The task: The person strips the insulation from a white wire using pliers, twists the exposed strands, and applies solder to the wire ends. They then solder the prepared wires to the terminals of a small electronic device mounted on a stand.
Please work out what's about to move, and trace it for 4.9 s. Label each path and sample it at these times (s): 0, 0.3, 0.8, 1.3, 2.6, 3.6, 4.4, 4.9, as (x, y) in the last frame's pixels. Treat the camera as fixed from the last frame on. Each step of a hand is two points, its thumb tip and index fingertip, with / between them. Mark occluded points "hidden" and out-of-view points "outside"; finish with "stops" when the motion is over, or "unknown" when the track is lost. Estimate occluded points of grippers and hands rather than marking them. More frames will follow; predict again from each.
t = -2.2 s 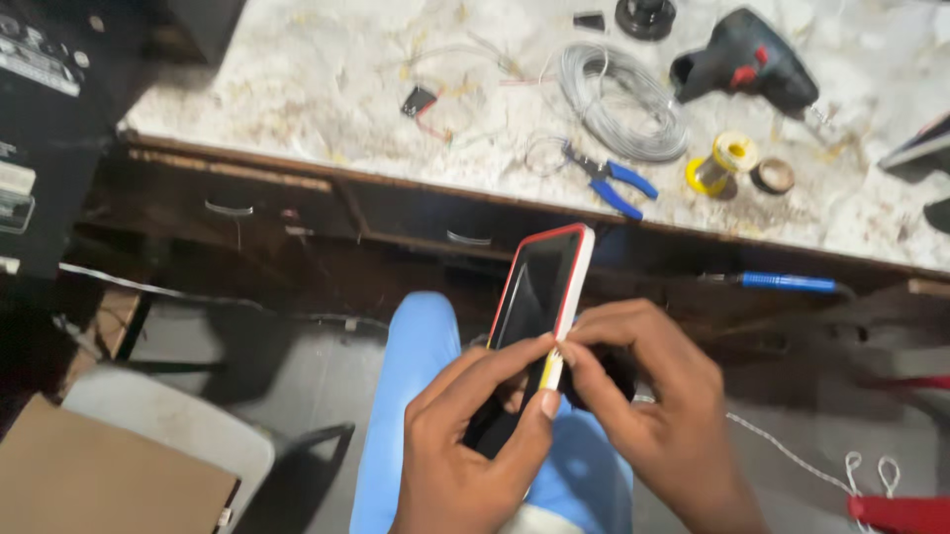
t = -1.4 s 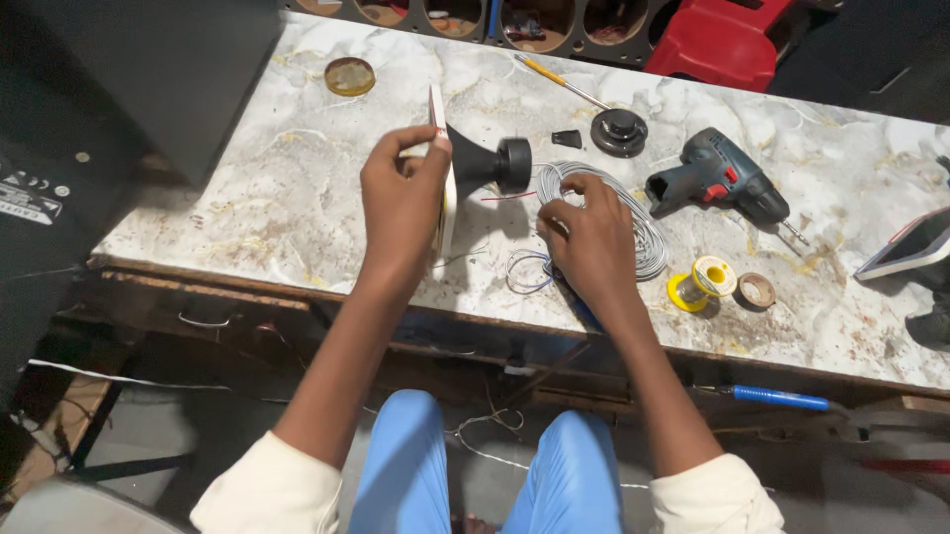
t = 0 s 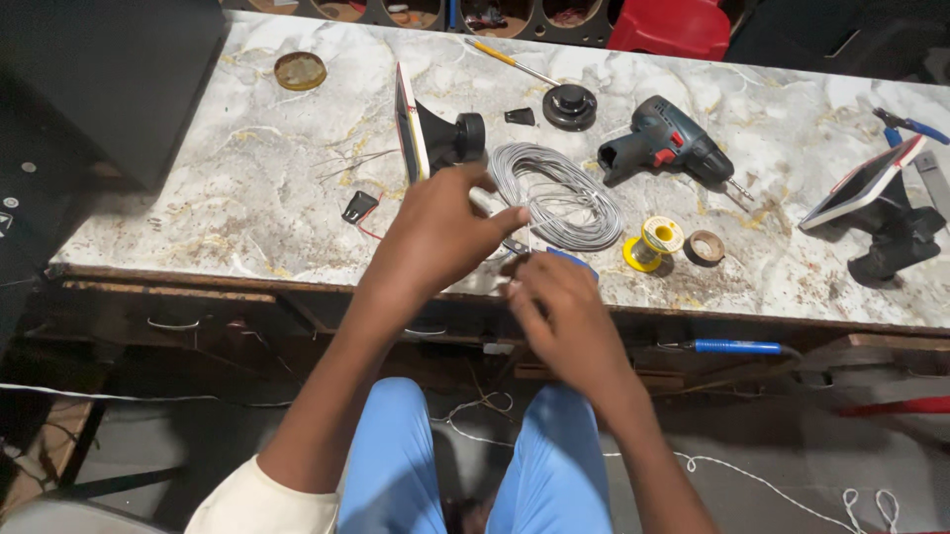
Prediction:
coil of grey-white wire: (555, 196) (556, 196) (548, 194) (549, 192) (536, 189) (546, 190) stops
white wire end: hidden (514, 159) (517, 113) (483, 135) (496, 234) (694, 252) (616, 395) (552, 314)
left hand: (524, 216)/(492, 194) (523, 155)/(511, 195) (504, 116)/(539, 125) (476, 153)/(491, 158) (483, 181)/(500, 178) (581, 180)/(574, 163) (588, 160)/(580, 173) (588, 188)/(586, 185)
right hand: (512, 293)/(516, 283) (553, 246)/(561, 215) (543, 222)/(581, 181) (620, 122)/(606, 116) (547, 189)/(530, 177) (592, 104)/(584, 101) (603, 284)/(604, 264) (609, 295)/(580, 242)

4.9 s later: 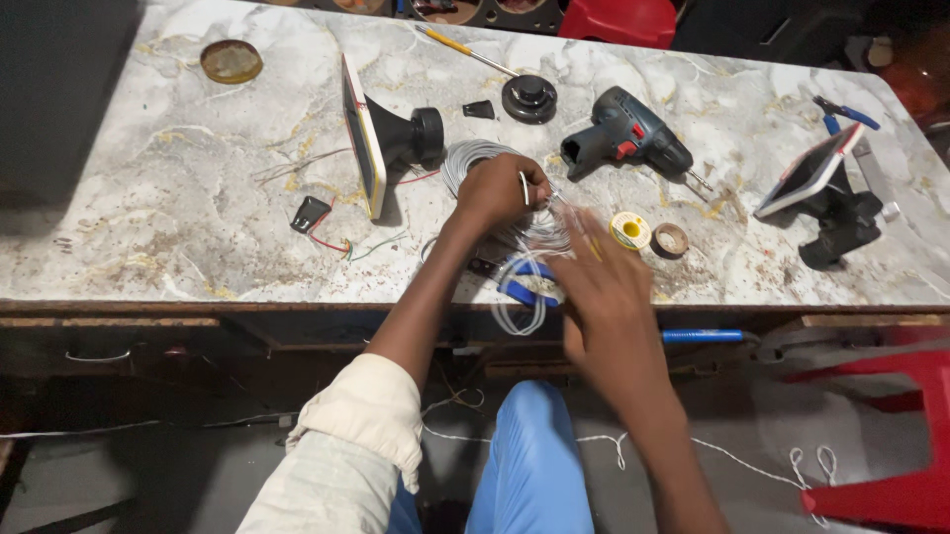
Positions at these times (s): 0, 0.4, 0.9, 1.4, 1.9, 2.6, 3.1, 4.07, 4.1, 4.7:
white wire end: (520, 319) (552, 400) (556, 403) (573, 391) (583, 386) (618, 199) (805, 227) (642, 335) (640, 334) (579, 360)
left hand: (547, 195)/(545, 191) (557, 192)/(550, 181) (561, 196)/(555, 181) (553, 178)/(554, 172) (549, 165)/(541, 171) (552, 173)/(542, 167) (523, 134)/(531, 139) (502, 220)/(502, 226) (501, 220)/(501, 224) (517, 213)/(513, 220)
right hand: (575, 307)/(544, 258) (599, 242)/(597, 219) (562, 200)/(572, 194) (570, 191)/(581, 191) (562, 188)/(578, 183) (615, 210)/(639, 177) (776, 245)/(822, 234) (659, 341)/(657, 324) (661, 337)/(657, 319) (598, 360)/(583, 347)

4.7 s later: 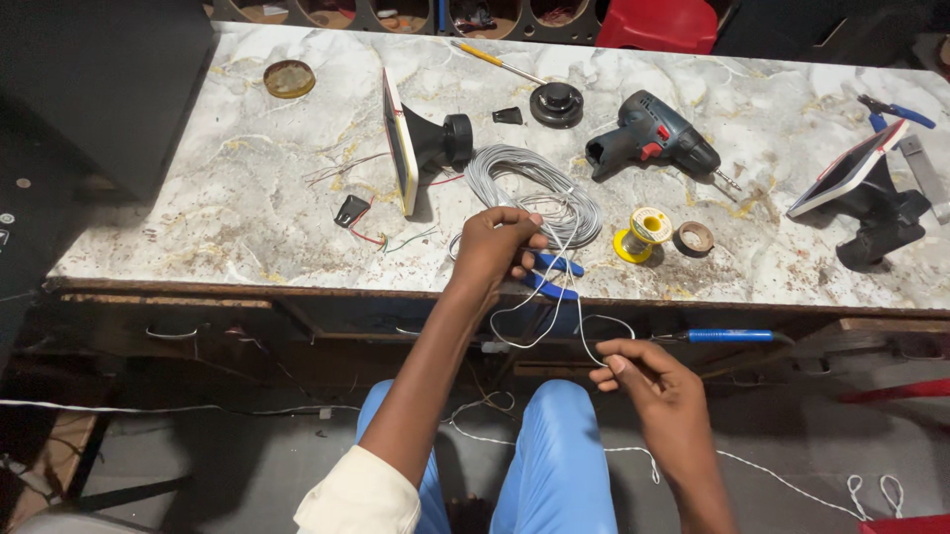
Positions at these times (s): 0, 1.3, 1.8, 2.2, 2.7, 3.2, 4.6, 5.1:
white wire end: (597, 359) (507, 337) (419, 332) (342, 316) (321, 310) (407, 314) (526, 379) (551, 383)
blue-handled wire stripper pliers: (548, 273) (548, 273) (548, 273) (522, 261) (528, 261) (613, 342) (631, 432) (602, 411)
left hand: (539, 218)/(536, 224) (509, 208)/(495, 178) (375, 363)/(377, 341) (288, 350)/(279, 334) (275, 312)/(223, 270) (414, 324)/(429, 321) (576, 419)/(579, 389) (507, 406)/(543, 370)
right hand: (615, 359)/(602, 347) (578, 268)/(587, 233) (505, 284)/(502, 268) (519, 283)/(521, 263) (515, 283)/(501, 264) (651, 306)/(636, 298) (617, 448)/(604, 414) (588, 429)/(571, 370)

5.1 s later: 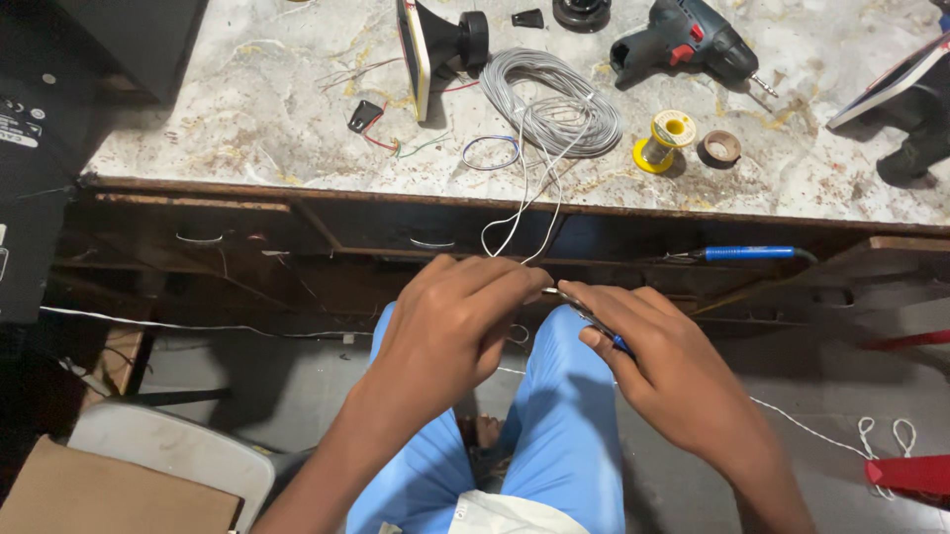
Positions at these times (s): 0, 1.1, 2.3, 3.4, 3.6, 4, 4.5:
white wire end: (546, 289) (529, 260) (516, 237) (522, 237) (523, 240) stops
blue-handled wire stripper pliers: (597, 322) (572, 283) (565, 259) (570, 263) (571, 265) (567, 262) (563, 266)
left hand: (504, 312)/(539, 275) (495, 280)/(523, 248) (489, 252)/(509, 223) (513, 248)/(519, 226) (514, 249)/(520, 227) (510, 251)/(516, 230) (505, 252)/(515, 230)
right hand: (582, 337)/(570, 284) (579, 309)/(548, 251) (553, 281)/(547, 243) (588, 294)/(547, 245) (588, 295)/(551, 247) (582, 294)/(545, 242) (564, 290)/(541, 247)

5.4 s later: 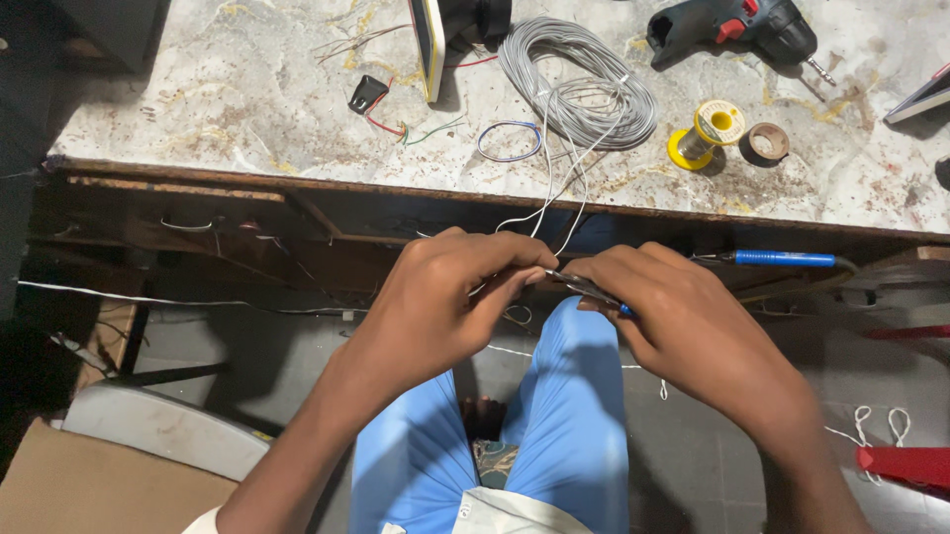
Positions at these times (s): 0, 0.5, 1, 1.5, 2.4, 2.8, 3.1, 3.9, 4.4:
white wire end: (546, 270) (544, 270) (541, 270) (547, 283) (545, 287) (545, 288) (544, 289) (544, 301) (543, 305)
blue-handled wire stripper pliers: (594, 292) (593, 292) (592, 292) (589, 294) (590, 305) (593, 308) (594, 311) (586, 314) (585, 318)
left hand: (533, 279)/(545, 261) (531, 280)/(542, 260) (527, 279)/(538, 263) (536, 293)/(541, 277) (522, 297)/(537, 274) (524, 296)/(535, 274) (522, 299)/(533, 279) (522, 310)/(537, 289) (523, 313)/(534, 292)
right hand: (605, 316)/(573, 270) (603, 316)/(580, 270) (591, 315)/(577, 275) (606, 323)/(566, 245) (586, 327)/(566, 276) (586, 327)/(575, 288) (597, 328)/(587, 296) (578, 333)/(554, 282) (568, 338)/(551, 291)

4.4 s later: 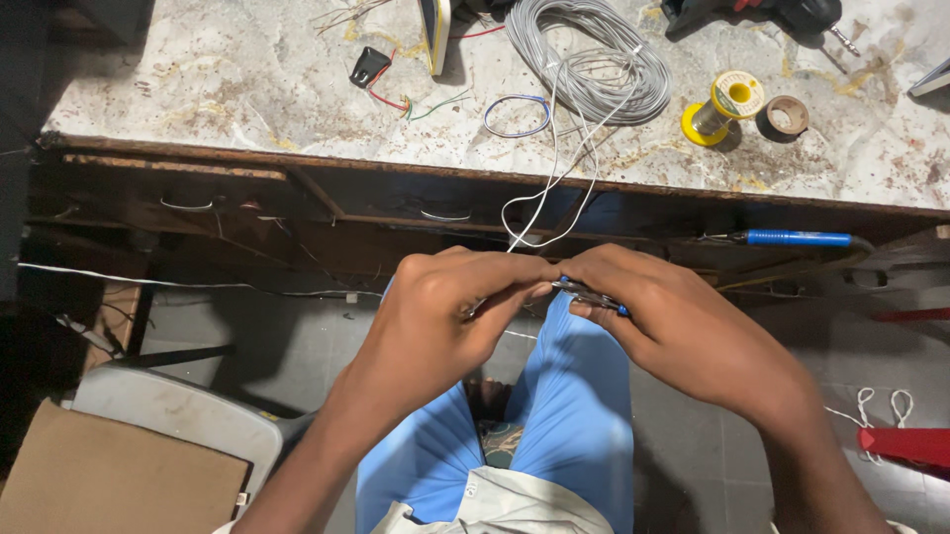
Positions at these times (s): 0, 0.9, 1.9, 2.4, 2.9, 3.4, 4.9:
white wire end: (552, 283) (548, 289) (553, 291) (564, 301) (554, 294) (565, 292) (532, 282)
blue-handled wire stripper pliers: (594, 297) (589, 304) (613, 292) (624, 301) (613, 306) (633, 298) (555, 325)
left hand: (531, 291)/(543, 269) (531, 298)/(546, 277) (548, 305)/(549, 285) (534, 303)/(539, 294) (539, 303)/(544, 291) (567, 307)/(558, 280) (533, 291)/(531, 282)
right hand: (577, 317)/(559, 269) (583, 321)/(571, 282) (569, 288)/(560, 291) (581, 287)/(568, 291) (563, 295)/(550, 298) (593, 287)/(579, 291) (538, 323)/(537, 315)

